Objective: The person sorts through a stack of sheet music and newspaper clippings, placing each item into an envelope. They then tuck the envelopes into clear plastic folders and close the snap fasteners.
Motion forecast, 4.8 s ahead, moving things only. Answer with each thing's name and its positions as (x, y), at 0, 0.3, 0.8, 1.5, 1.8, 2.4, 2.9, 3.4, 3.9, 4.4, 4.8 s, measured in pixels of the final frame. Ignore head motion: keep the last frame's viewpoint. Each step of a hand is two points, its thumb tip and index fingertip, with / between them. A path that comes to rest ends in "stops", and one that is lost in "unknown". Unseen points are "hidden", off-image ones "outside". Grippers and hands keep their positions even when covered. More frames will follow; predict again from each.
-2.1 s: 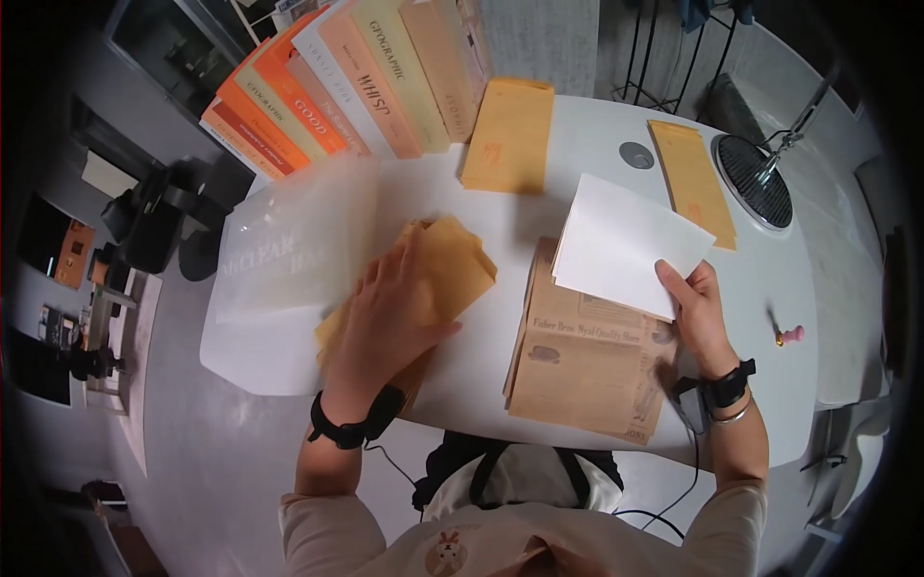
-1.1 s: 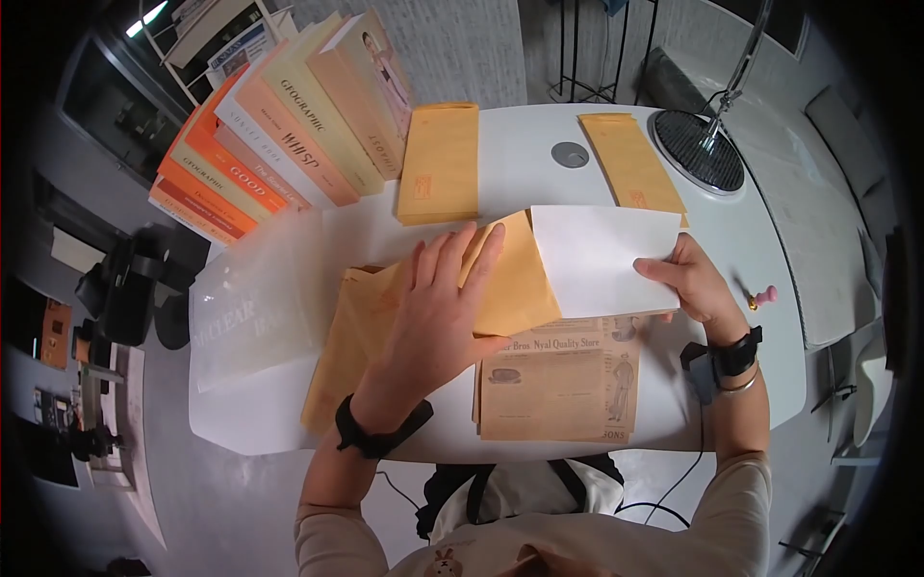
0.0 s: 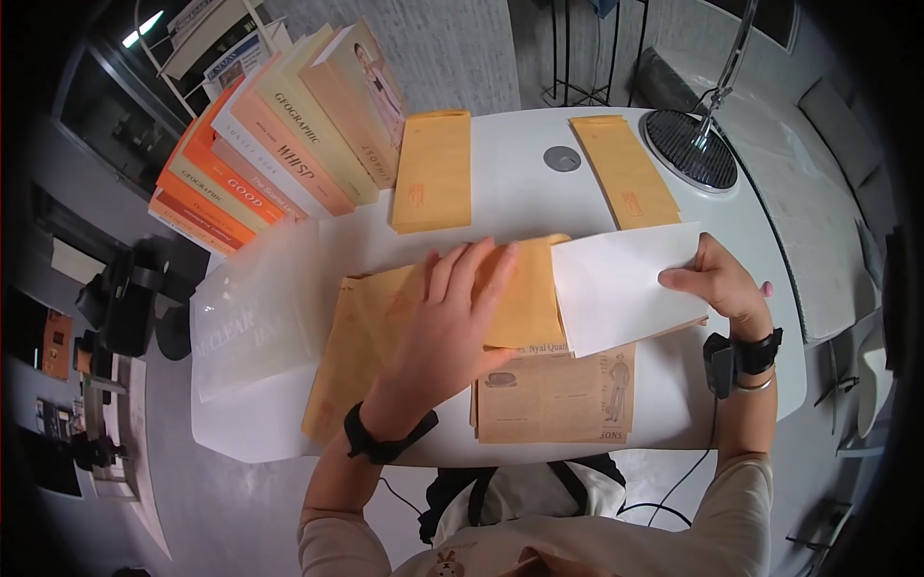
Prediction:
folded newspaper-print sheets with white backs: (630, 287) (624, 276) (612, 263) (571, 301) (587, 284) hidden hidden hidden hidden hidden hidden
yellow kraft envelope: (465, 303) (472, 308) (481, 313) (468, 320) (493, 316) (493, 315) (518, 319) (519, 332) (513, 329) (517, 360) (509, 384)
left hand: (506, 348)/(513, 250) (505, 357)/(524, 267) (509, 354)/(522, 264) (538, 351)/(554, 259) (520, 376)/(511, 259) (508, 358)/(531, 272) (545, 364)/(548, 264) (514, 307)/(511, 297) (504, 296)/(503, 281) (527, 296)/(521, 301) (543, 293)/(540, 295)
right hand: (663, 272)/(656, 272) (660, 259)/(657, 266) (653, 247)/(647, 260) (592, 284)/(593, 277) (594, 274)/(597, 271) (586, 306)/(568, 296) (591, 295)/(570, 278) (603, 275)/(577, 244) (580, 260)/(566, 261) (545, 321)/(536, 320) (540, 333)/(533, 325)

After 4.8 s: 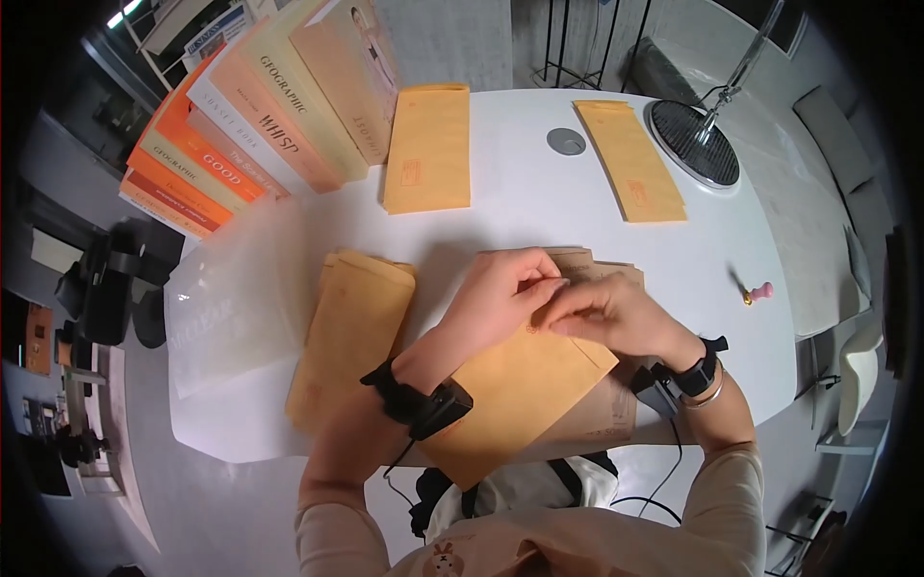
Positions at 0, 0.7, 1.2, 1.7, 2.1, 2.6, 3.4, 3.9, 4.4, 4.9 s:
yellow kraft envelope: (513, 379) (527, 384) (527, 345) (531, 342) (525, 359) (535, 286) (643, 163) stops
pink-handled brass seal stamp: (758, 293) (758, 293) (739, 278) (711, 259) (535, 250) (751, 277) (755, 276) stops
Fisher Bros newspaper-print sheets: (589, 408) (589, 408) (589, 408) (589, 408) (589, 408) (589, 408) (589, 408) (589, 408) (554, 343) (544, 301)
left hand: (554, 286)/(550, 286) (507, 283)/(504, 272) (511, 323)/(515, 288) (505, 346)/(516, 318) (502, 348)/(507, 326) (505, 295)/(515, 257) (608, 212)/(593, 176) (527, 358)/(529, 268) (524, 334)/(506, 234) (485, 268)/(496, 264)
right hand: (553, 330)/(545, 320) (573, 310)/(579, 316) (729, 226)/(740, 207) (710, 250)/(711, 250) (526, 284)/(526, 275) (746, 260)/(750, 252) (749, 269)/(760, 247) (670, 287)/(673, 260) (573, 275)/(578, 273) (600, 242)/(594, 247)

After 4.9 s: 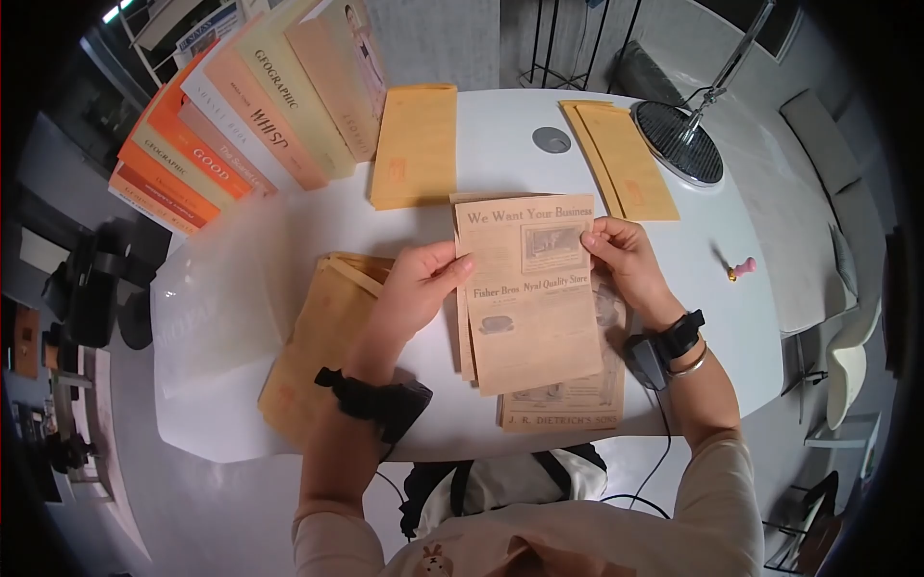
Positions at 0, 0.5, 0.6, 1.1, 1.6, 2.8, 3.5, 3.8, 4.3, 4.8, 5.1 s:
yellow kraft envelope: (328, 349) (328, 349) (328, 349) (328, 349) (328, 349) (328, 349) (336, 350) (413, 309) (433, 312) (514, 334) (521, 327)
Fisher Bros newspaper-print sheets: (530, 291) (534, 287) (533, 277) (530, 285) (526, 275) (532, 280) (531, 269) (572, 242) (572, 278) hidden hidden
left hand: (471, 261)/(482, 257) (475, 254)/(479, 253) (476, 253)/(479, 257) (483, 262)/(491, 252) (485, 260)/(485, 232) (438, 254)/(409, 179) (384, 374)/(339, 282) (460, 350)/(428, 241) (513, 345)/(495, 229) (562, 336)/(545, 242) (523, 270)/(521, 252)
right hand: (585, 236)/(579, 240) (592, 223)/(578, 236) (598, 218)/(582, 232) (590, 226)/(574, 240) (564, 260)/(554, 237) (564, 263)/(552, 241) (569, 256)/(557, 232) (620, 237)/(608, 207) (585, 257)/(583, 244) (579, 287)/(562, 275) (595, 232)/(574, 233)

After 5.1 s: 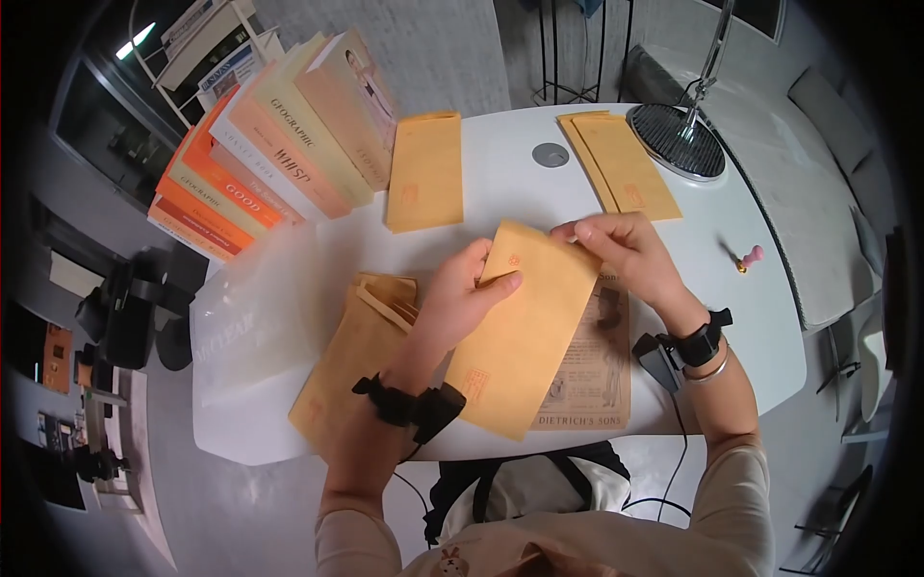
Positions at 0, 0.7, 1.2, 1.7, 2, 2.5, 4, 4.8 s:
yellow kraft envelope: (520, 329) (521, 372) (529, 338) (539, 344) (539, 345) (548, 308) (621, 164) (621, 164)
pink-handled brass seal stamp: (749, 258) (749, 258) (749, 258) (736, 256) (601, 230) (717, 250) (751, 273) (751, 273)
J. R. Dietrich's Sons newspaper-print sheets: (592, 353) (592, 353) (592, 353) (592, 353) (592, 353) (592, 353) (592, 353) (557, 329)
left hand: (517, 275)/(516, 259) (517, 266)/(517, 270) (508, 312)/(505, 292) (513, 325)/(520, 301) (513, 326)/(515, 310) (502, 306)/(503, 284) (499, 277)/(500, 270) (511, 290)/(505, 271)
right hand: (575, 233)/(559, 236) (542, 296)/(556, 299) (592, 267)/(602, 271) (733, 250)/(733, 245) (574, 265)/(567, 255) (723, 245)/(714, 237) (670, 197)/(682, 190) (591, 248)/(596, 238)

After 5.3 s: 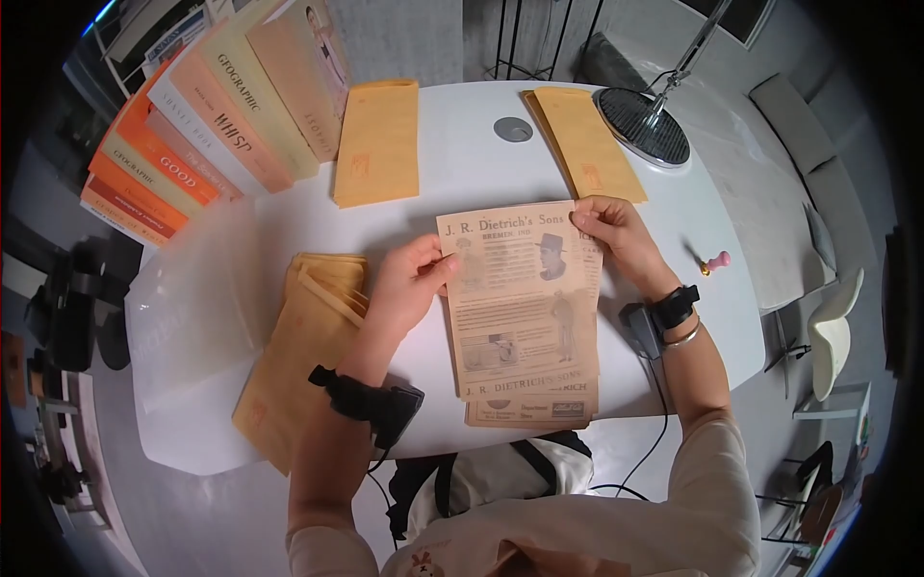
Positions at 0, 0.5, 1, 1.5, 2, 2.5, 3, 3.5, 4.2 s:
J. R. Dietrich's Sons newspaper-print sheets: (520, 297) (516, 290) (512, 297) (499, 301) (492, 289) (480, 259) (490, 252) (503, 265) (497, 286)
left hand: (456, 259)/(462, 252) (449, 256)/(459, 241) (449, 251)/(456, 242) (437, 238)/(454, 231) (435, 235)/(451, 227) (419, 229)/(426, 215) (428, 228)/(435, 217) (434, 235)/(441, 229) (428, 233)/(431, 219)
right hand: (575, 216)/(566, 217) (569, 219)/(566, 230) (568, 223)/(566, 230) (580, 226)/(546, 220) (556, 226)/(542, 225) (552, 218)/(548, 195) (550, 227)/(533, 230) (550, 234)/(545, 237) (581, 207)/(574, 182)

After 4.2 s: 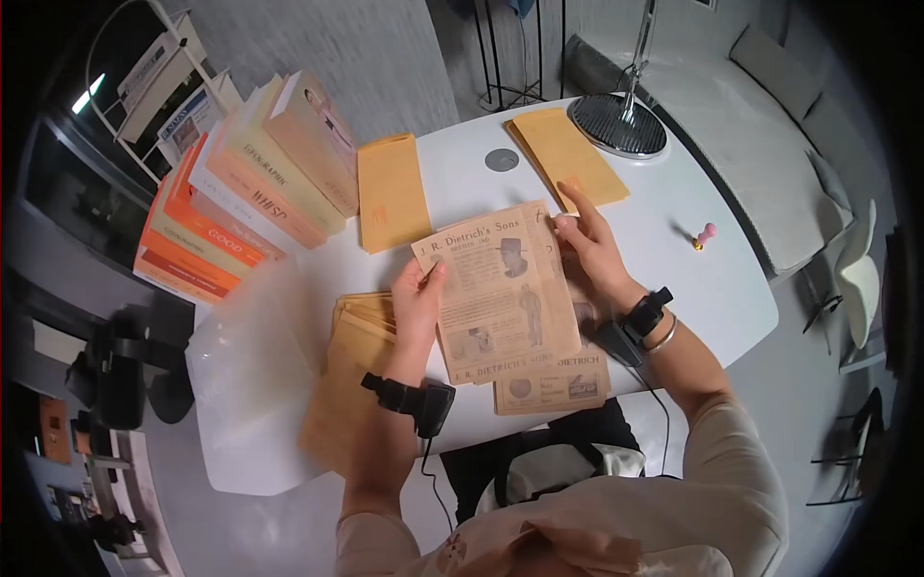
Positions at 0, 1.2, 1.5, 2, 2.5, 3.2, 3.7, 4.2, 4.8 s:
J. R. Dietrich's Sons newspaper-print sheets: (491, 293) (493, 289) (499, 271) (493, 267) (494, 265) (496, 266) (495, 264) (504, 289) (518, 245)
left hand: (442, 263)/(443, 252) (447, 261)/(431, 238) (468, 275)/(468, 259) (462, 273)/(463, 259) unknown
right hand: (557, 218)/(551, 198) (524, 274)/(513, 254) (537, 257)/(524, 246) (553, 224)/(528, 243) (539, 245)/(522, 246) (534, 253)/(521, 242) (531, 261)/(518, 230) (542, 243)/(523, 237) (556, 235)/(546, 227)

